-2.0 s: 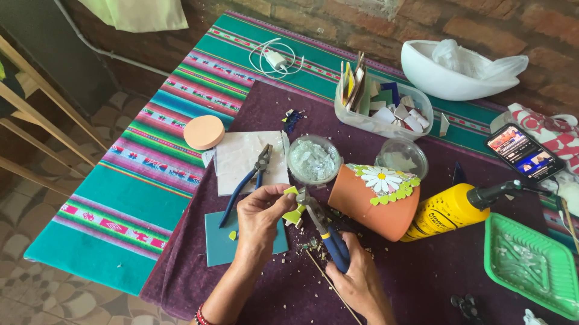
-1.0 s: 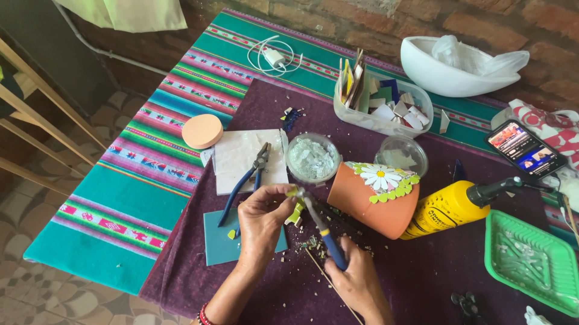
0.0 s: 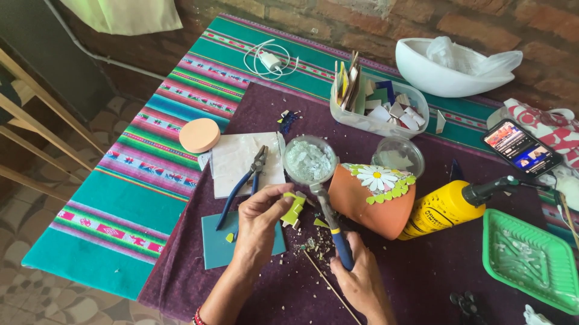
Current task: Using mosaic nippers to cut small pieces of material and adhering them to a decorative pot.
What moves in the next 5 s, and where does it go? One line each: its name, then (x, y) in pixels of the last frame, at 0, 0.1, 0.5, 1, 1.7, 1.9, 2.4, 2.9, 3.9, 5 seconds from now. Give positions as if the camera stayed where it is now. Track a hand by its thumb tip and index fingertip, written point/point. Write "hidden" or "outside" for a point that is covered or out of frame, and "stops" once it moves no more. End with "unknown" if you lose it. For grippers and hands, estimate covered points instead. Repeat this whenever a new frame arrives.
right hand: (336, 259)/(337, 248) (334, 260)/(338, 244) (333, 261)/(336, 243) (334, 257)/(339, 242) (329, 256)/(343, 259) (332, 257)/(342, 248) (334, 255)/(345, 237) (338, 257)/(343, 238) (333, 262)/(343, 253) (339, 262)/(343, 241)

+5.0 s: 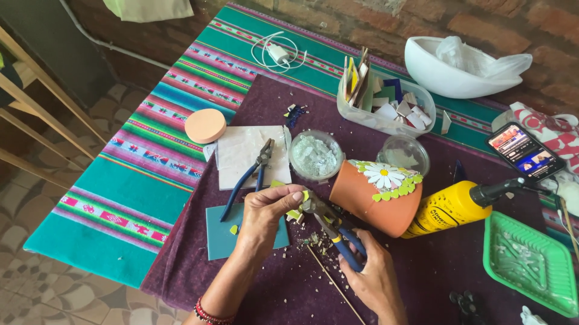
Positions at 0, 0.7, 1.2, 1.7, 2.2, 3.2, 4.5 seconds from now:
right hand: (342, 258)/(347, 237) (344, 256)/(349, 246) (350, 255)/(356, 253) (348, 256)/(355, 253) (348, 258)/(353, 246) (352, 261)/(356, 235) (351, 256)/(355, 241)

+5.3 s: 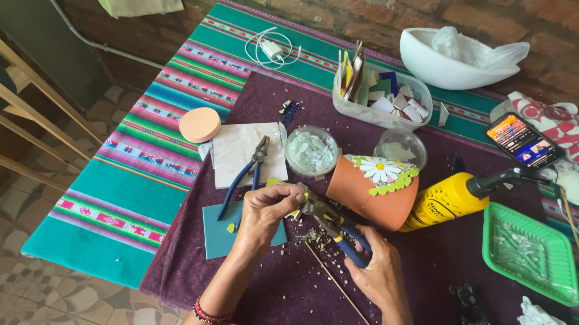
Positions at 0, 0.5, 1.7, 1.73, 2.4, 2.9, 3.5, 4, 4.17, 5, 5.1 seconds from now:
left hand: (302, 196)/(303, 192) (295, 190)/(293, 191) (306, 200)/(309, 198) (306, 201)/(309, 198) (303, 199)/(297, 197) (306, 202)/(306, 200) (304, 198)/(303, 193) (303, 198)/(305, 198) (304, 197)/(307, 193) (306, 201)/(311, 200) (306, 201)/(310, 202)
right hand: (351, 256)/(352, 234) (350, 257)/(352, 235) (356, 263)/(355, 240) (356, 263)/(354, 241) (351, 260)/(353, 240) (357, 261)/(356, 239) (347, 255)/(357, 246) (348, 259)/(354, 238) stops

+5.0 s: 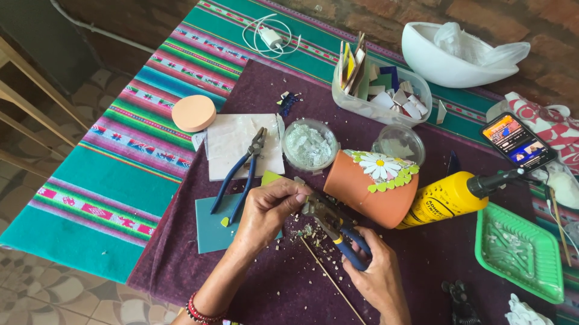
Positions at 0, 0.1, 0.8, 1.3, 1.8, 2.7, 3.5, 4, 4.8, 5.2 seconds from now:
left hand: (305, 196)/(311, 196) (305, 196)/(309, 198) (305, 198)/(310, 197) (299, 189)/(301, 187) (302, 194)/(305, 190) (304, 196)/(307, 194) (306, 198)/(308, 195) (301, 190)/(308, 188) (305, 196)/(304, 193) (306, 197)/(305, 195)
right hand: (346, 259)/(349, 236) (349, 257)/(349, 236) (347, 263)/(346, 246) (347, 257)/(350, 253) (347, 261)/(349, 238) (349, 260)/(349, 241) (350, 261)/(350, 251) (350, 259)/(359, 258) (348, 263)/(349, 236) (350, 262)/(349, 242)

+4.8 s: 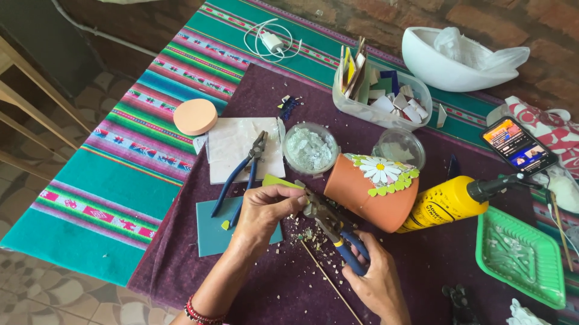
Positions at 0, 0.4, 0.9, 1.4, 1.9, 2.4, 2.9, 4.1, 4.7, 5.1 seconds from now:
right hand: (347, 267)/(348, 239) (349, 265)/(349, 245) (340, 265)/(347, 255) (346, 261)/(349, 250) (354, 268)/(349, 243) (348, 265)/(351, 257) (349, 262)/(353, 252) (354, 268)/(350, 246) (352, 268)/(350, 244) (350, 267)/(352, 260)

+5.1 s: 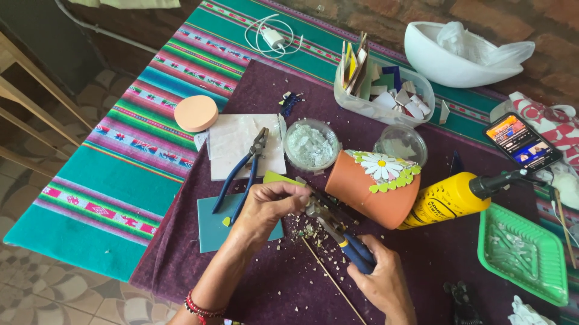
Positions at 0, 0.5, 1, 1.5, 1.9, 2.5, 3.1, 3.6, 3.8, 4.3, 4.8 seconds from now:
blue-handled mosaic nippers with yellow trim: (341, 237) (351, 225) (346, 227) (345, 219) (336, 211) (332, 218) (347, 219) (343, 221) stops
small lime-green tile piece: (308, 200) (305, 192) (314, 198) (326, 220) hidden hidden (316, 184) stops
left hand: (305, 199)/(308, 194) (304, 195)/(300, 189) (310, 200)/(314, 193) (322, 221)/(326, 215) (327, 195)/(329, 193) (332, 212)/(328, 211) (313, 186)/(317, 181) (317, 190)/(316, 187) stops
right hand: (351, 264)/(353, 256) (348, 254)/(355, 249) (357, 256)/(359, 231) (339, 245)/(367, 214) (327, 234)/(366, 210) (322, 255)/(328, 222) (349, 235)/(361, 211) (344, 235)/(355, 207) (343, 237)/(353, 208) (343, 236)/(347, 213) (340, 239)/(338, 224)

